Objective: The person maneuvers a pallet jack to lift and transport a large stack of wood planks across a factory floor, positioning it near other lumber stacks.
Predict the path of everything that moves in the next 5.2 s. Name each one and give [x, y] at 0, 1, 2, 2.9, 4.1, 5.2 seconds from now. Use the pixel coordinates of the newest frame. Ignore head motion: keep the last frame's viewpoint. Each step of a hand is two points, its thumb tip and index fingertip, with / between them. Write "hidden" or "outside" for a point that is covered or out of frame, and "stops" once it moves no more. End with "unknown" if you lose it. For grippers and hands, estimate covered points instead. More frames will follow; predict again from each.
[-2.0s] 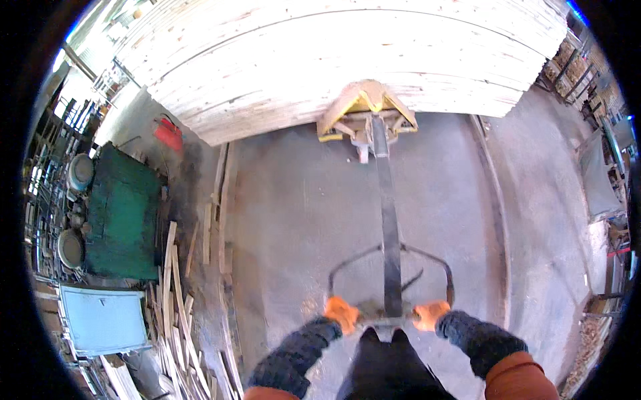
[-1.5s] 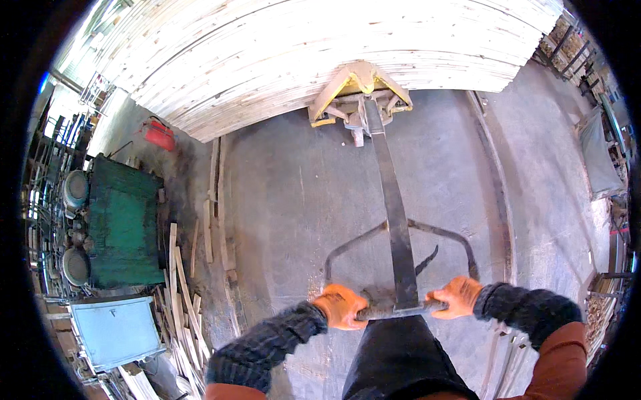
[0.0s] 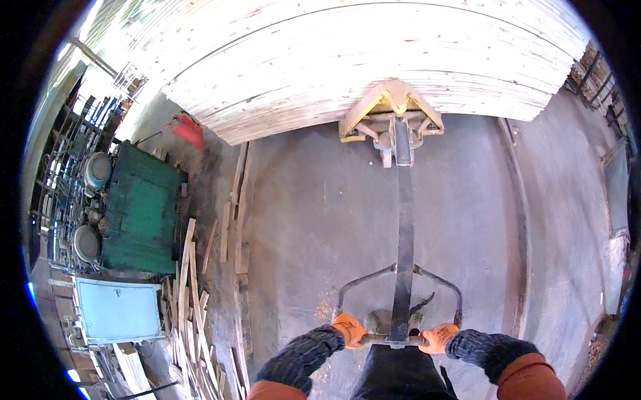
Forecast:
left hand: [363, 345]/[359, 337] [357, 335]/[357, 319] [348, 340]/[348, 329] [346, 343]/[346, 331] [356, 344]/[352, 339] [355, 331]/[350, 325]
right hand: [422, 348]/[426, 337] [436, 338]/[441, 321] [414, 349]/[412, 331] [414, 345]/[422, 330] [427, 353]/[436, 331] [429, 336]/[441, 311]

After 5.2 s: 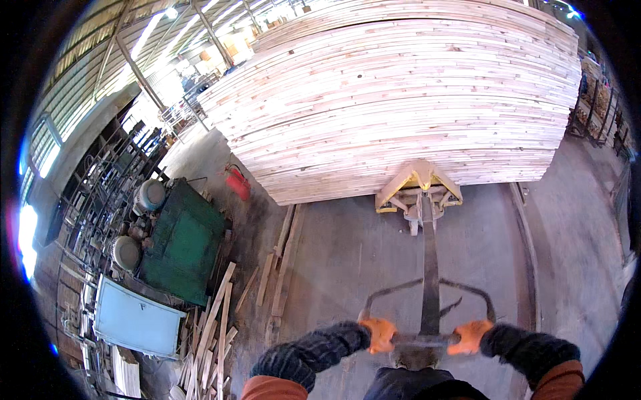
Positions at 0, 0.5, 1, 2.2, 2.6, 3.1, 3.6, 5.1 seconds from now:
yellow pallet jack with black handle: [430, 250] [431, 255] [429, 265] [432, 269] [440, 251] [430, 303] [426, 308] [428, 260]
left hand: [388, 347]/[384, 346] [390, 363]/[387, 359] [387, 377]/[387, 373] [391, 376]/[391, 373] [405, 358]/[403, 349] [387, 372]/[384, 366] [389, 368]/[386, 363] [389, 363]/[389, 356]
right hand: [448, 350]/[457, 335] [443, 368]/[450, 357] [430, 381]/[438, 375] [433, 377]/[442, 373] [464, 359]/[465, 346] [445, 376]/[453, 368] [442, 372]/[451, 365] [444, 368]/[456, 356]

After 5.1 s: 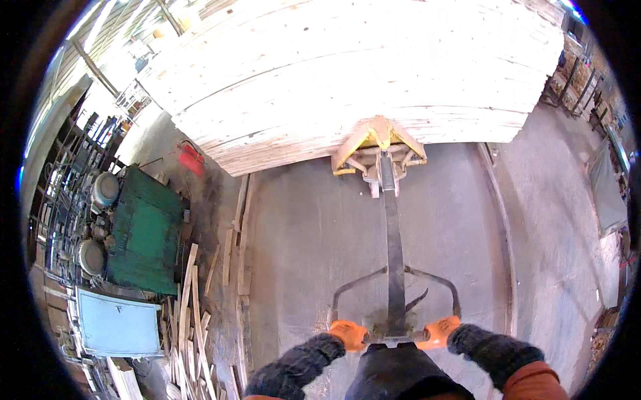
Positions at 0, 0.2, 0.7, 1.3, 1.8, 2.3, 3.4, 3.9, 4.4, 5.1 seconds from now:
left hand: [362, 342]/[361, 334] [363, 338]/[360, 329] [361, 349]/[358, 342] [365, 350]/[362, 344] [361, 338]/[357, 331] [360, 352]/[360, 346] [363, 343]/[361, 339] [363, 350]/[362, 346] [366, 345]/[365, 337] [352, 343]/[346, 336]
right hand: [419, 345]/[431, 331] [426, 339]/[439, 324] [415, 351]/[427, 339] [410, 353]/[421, 344] [421, 344]/[431, 322] [410, 353]/[418, 344] [421, 345]/[433, 329] [407, 354]/[414, 343] [414, 345]/[426, 331] [420, 347]/[424, 334]

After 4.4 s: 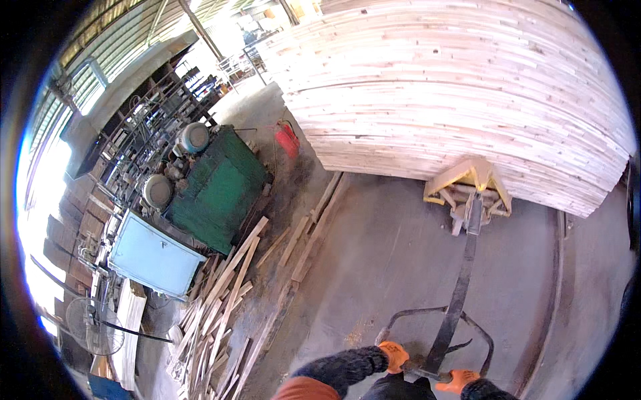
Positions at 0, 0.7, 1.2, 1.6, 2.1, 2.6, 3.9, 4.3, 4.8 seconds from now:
yellow pallet jack with black handle: [467, 265] [471, 267] [464, 273] [462, 275] [468, 273] [477, 260] [461, 279] [463, 271] [463, 276]
left hand: [397, 370]/[399, 362] [389, 364]/[387, 355] [384, 369]/[382, 361] [388, 367]/[387, 360] [386, 366]/[385, 359] [402, 358]/[400, 349] [385, 372]/[383, 366] [390, 364]/[390, 357] [386, 371]/[384, 363]
right hand: [438, 385]/[453, 376] [446, 388]/[454, 377] [436, 391]/[445, 383] [434, 388]/[443, 383] [440, 392]/[452, 386] [465, 379]/[477, 372] [431, 396]/[445, 390] [439, 383]/[451, 379] [434, 392]/[447, 386]

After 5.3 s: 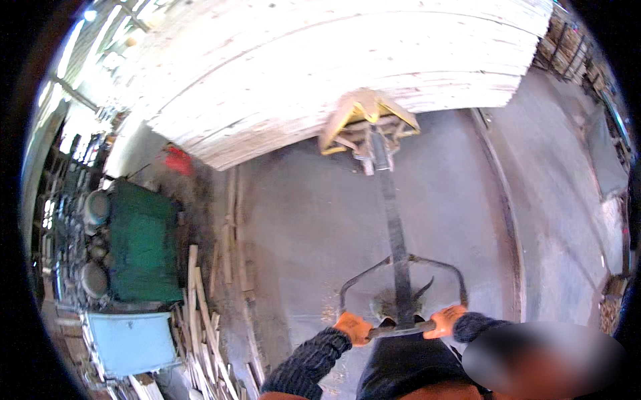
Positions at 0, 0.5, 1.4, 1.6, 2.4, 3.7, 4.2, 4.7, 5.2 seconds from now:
left hand: [367, 336]/[363, 330] [363, 341]/[359, 335] [365, 338]/[361, 331] [362, 343]/[357, 338] [367, 323]/[363, 316] [364, 346]/[359, 337] [367, 344]/[363, 339] [364, 335]/[359, 327] [368, 347]/[365, 340]
right hand: [425, 336]/[436, 321] [425, 342]/[440, 328] [430, 336]/[443, 320] [421, 343]/[433, 330] [431, 319]/[438, 303] [426, 341]/[438, 326] [417, 345]/[427, 333] [430, 331]/[443, 310] [422, 345]/[433, 331]

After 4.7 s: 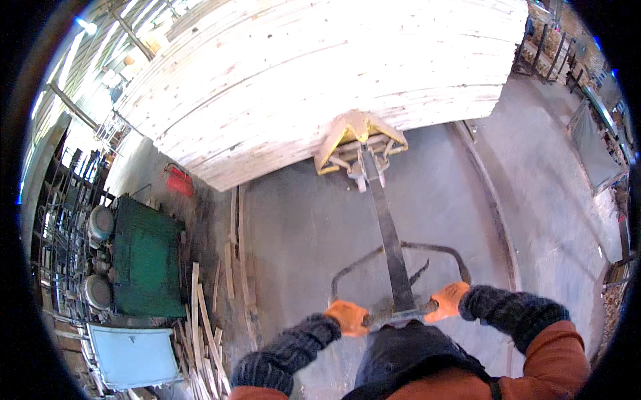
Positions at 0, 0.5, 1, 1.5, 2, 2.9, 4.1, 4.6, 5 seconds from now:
left hand: [364, 332]/[360, 325] [370, 346]/[367, 339] [371, 341]/[369, 337] [368, 341]/[365, 335] [373, 344]/[371, 341] [367, 350]/[362, 346] [368, 350]/[362, 347] [370, 341]/[364, 338] [367, 343]/[363, 336]
right hand: [427, 322]/[439, 305] [422, 340]/[432, 328] [418, 336]/[428, 326] [430, 331]/[438, 319] [421, 340]/[431, 331] [420, 344]/[429, 333] [421, 346]/[426, 335] [423, 334]/[430, 324] [426, 333]/[432, 321]

